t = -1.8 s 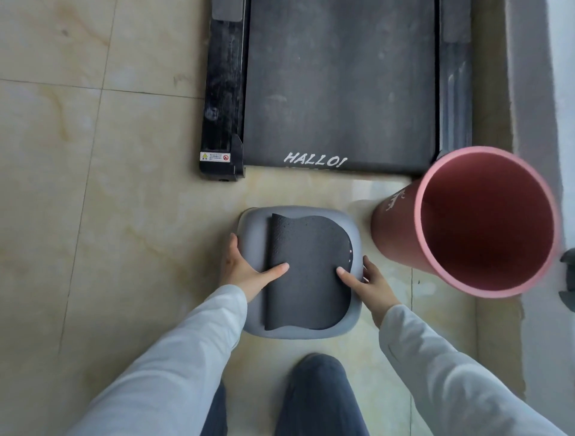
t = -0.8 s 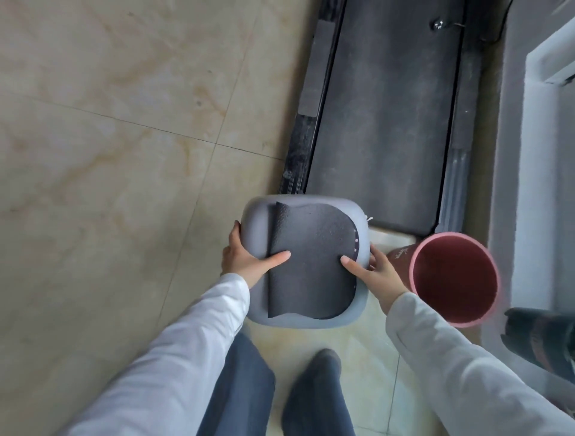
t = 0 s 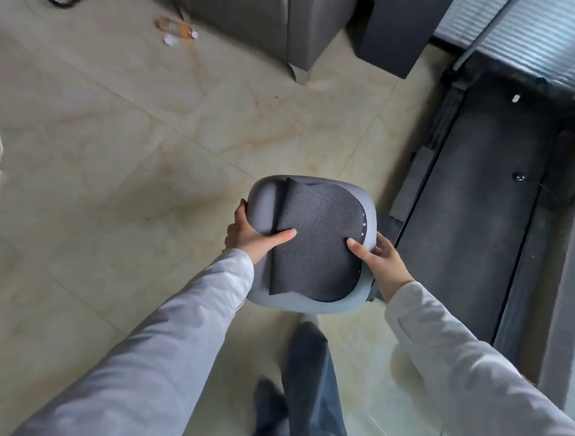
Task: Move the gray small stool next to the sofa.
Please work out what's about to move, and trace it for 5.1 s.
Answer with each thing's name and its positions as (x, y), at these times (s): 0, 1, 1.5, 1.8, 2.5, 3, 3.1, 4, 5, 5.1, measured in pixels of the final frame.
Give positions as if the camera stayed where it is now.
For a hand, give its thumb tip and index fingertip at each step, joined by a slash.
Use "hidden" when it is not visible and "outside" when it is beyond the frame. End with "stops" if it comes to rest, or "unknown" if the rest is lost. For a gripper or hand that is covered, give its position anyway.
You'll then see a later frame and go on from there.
gray small plastic stool: (311, 245) (177, 54) (155, 15) outside outside (188, 18) (193, 27) (218, 78) (215, 66) (215, 67)
dark Hello Kitty cushion mat: (317, 240) (166, 26) outside outside outside outside (187, 6) (215, 64) (214, 52) (214, 53)
left hand: (293, 230)/(243, 199) (136, 7)/(101, 11) outside outside outside outside outside (219, 55)/(236, 50) (207, 37)/(206, 39) (205, 41)/(203, 40)
right hand: (345, 241)/(358, 229) (184, 15)/(211, 31) outside/(187, 3) outside outside (186, 2)/(202, 24) (190, 13)/(204, 34) (211, 70)/(218, 83) (222, 55)/(238, 66) (222, 54)/(237, 63)

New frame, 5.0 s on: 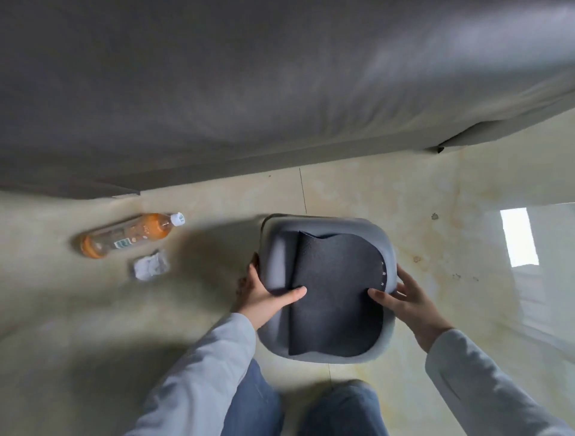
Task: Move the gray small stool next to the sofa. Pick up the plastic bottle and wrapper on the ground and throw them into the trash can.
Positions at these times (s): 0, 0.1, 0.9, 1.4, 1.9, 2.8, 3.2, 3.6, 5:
gray small plastic stool: (326, 289) (320, 286) (316, 281) (313, 273) (313, 273) (313, 273) (313, 273) (313, 273) hidden
dark Hello Kitty cushion mat: (337, 294) (329, 290) (322, 283) (314, 266) (314, 266) (314, 266) (314, 266) (314, 266) hidden
clear and orange plastic bottle: (130, 234) (130, 234) (130, 234) (130, 234) (130, 234) (105, 250) outside hidden hidden
small clear plastic wrapper: (151, 265) (151, 265) (151, 265) (151, 265) (151, 265) (140, 292) outside hidden hidden
left hand: (308, 291)/(257, 253) (296, 289)/(251, 257) (288, 287)/(240, 261) (125, 330)/(114, 314) (89, 304)/(85, 301) (117, 297)/(121, 296) outside unknown
right hand: (366, 291)/(383, 259) (357, 283)/(372, 251) (346, 277)/(367, 248) (231, 293)/(266, 240) (99, 273)/(116, 226) (118, 263)/(124, 227) outside unknown

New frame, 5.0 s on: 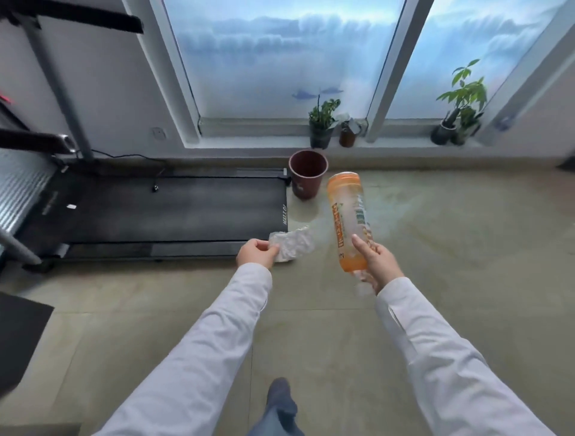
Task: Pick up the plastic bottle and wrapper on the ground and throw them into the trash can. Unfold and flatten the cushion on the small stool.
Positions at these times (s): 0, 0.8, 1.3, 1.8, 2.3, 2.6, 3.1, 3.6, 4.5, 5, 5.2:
clear and orange plastic bottle: (350, 227) (404, 118) (361, 106) (336, 135) (321, 156) (306, 161) (306, 161) (306, 161) hidden hidden hidden
small clear plastic wrapper: (291, 244) (354, 138) (325, 122) (313, 148) (308, 168) (301, 166) (301, 166) hidden hidden hidden hidden
left hand: (277, 245)/(271, 247) (350, 126)/(344, 131) (320, 110)/(318, 114) (309, 139)/(308, 139) (304, 161)/(304, 160) (304, 159)/(301, 163) (298, 148)/(296, 152) (276, 152)/(276, 157) (277, 302)/(284, 308) outside outside
right hand: (349, 237)/(350, 244) (404, 120)/(402, 135) (361, 106)/(363, 117) (336, 132)/(339, 142) (320, 153)/(323, 162) (319, 153)/(324, 161) (309, 141)/(312, 149) (283, 136)/(285, 143) (257, 250)/(259, 262) (176, 402)/(188, 407) outside

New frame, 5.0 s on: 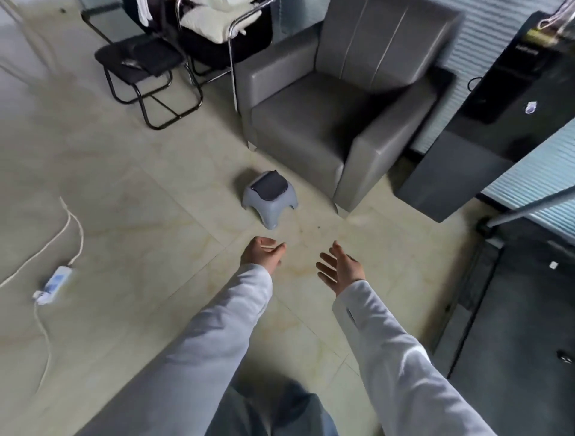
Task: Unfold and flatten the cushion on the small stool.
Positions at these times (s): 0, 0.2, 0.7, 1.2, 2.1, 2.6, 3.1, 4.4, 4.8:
left hand: (283, 242)/(275, 244) (255, 209)/(246, 210) (210, 130)/(201, 128) (232, 105)/(226, 103) (267, 159)/(264, 158) (270, 180)/(269, 181) (276, 181)/(274, 182) (263, 163)/(260, 163) (255, 167)/(253, 167)
right hand: (331, 242)/(322, 250) (298, 205)/(293, 216) (251, 134)/(251, 147) (263, 114)/(261, 127) (278, 172)/(277, 179) (279, 190)/(274, 198) (283, 185)/(274, 184) (278, 190)/(280, 192) (288, 195)/(288, 197)

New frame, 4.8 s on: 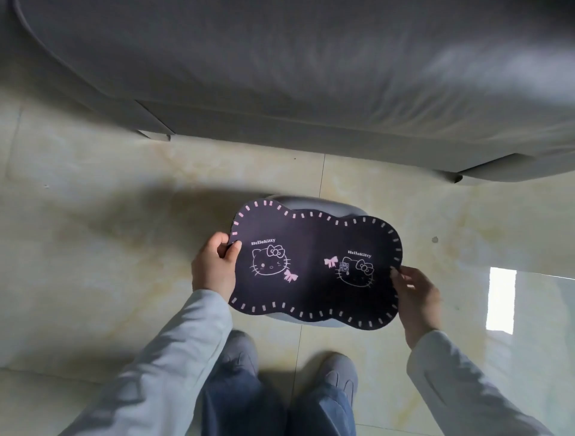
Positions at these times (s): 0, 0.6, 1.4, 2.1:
left hand: (237, 239)/(233, 245) (239, 246)/(237, 253) (298, 263)/(300, 234) (254, 254)/(238, 226)
right hand: (392, 267)/(388, 265) (388, 266)/(385, 264) (310, 259)/(314, 234) (368, 266)/(381, 241)

